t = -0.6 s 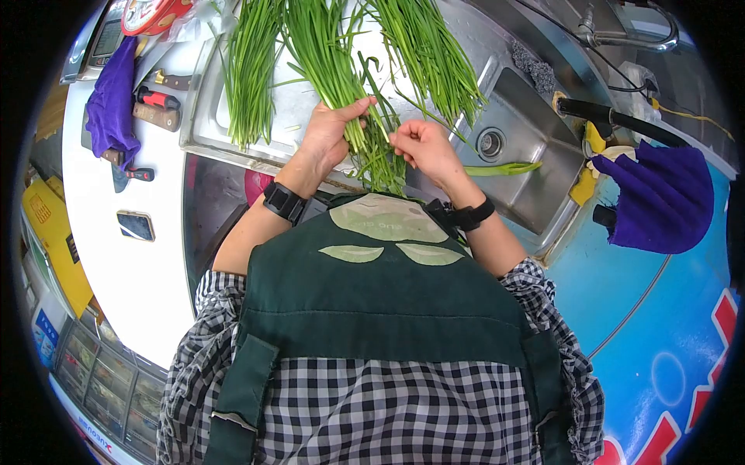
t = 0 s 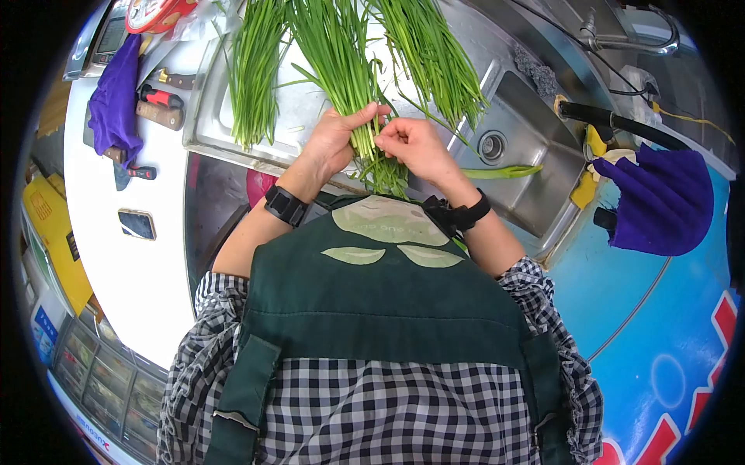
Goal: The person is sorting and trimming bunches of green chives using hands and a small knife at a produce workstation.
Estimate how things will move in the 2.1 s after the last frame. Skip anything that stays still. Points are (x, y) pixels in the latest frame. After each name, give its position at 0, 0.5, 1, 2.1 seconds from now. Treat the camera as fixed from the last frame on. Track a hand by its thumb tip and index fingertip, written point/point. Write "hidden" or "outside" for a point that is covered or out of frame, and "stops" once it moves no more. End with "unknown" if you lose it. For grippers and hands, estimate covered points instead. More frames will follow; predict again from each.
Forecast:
single chive stalk: hidden (392, 58) (379, 72) (383, 96)
left hand: (375, 105)/(376, 100) (380, 121)/(376, 108) (373, 124)/(369, 111) (385, 106)/(381, 102)
right hand: (375, 141)/(379, 146) (398, 77)/(399, 80) (387, 76)/(388, 77) (387, 126)/(389, 133)

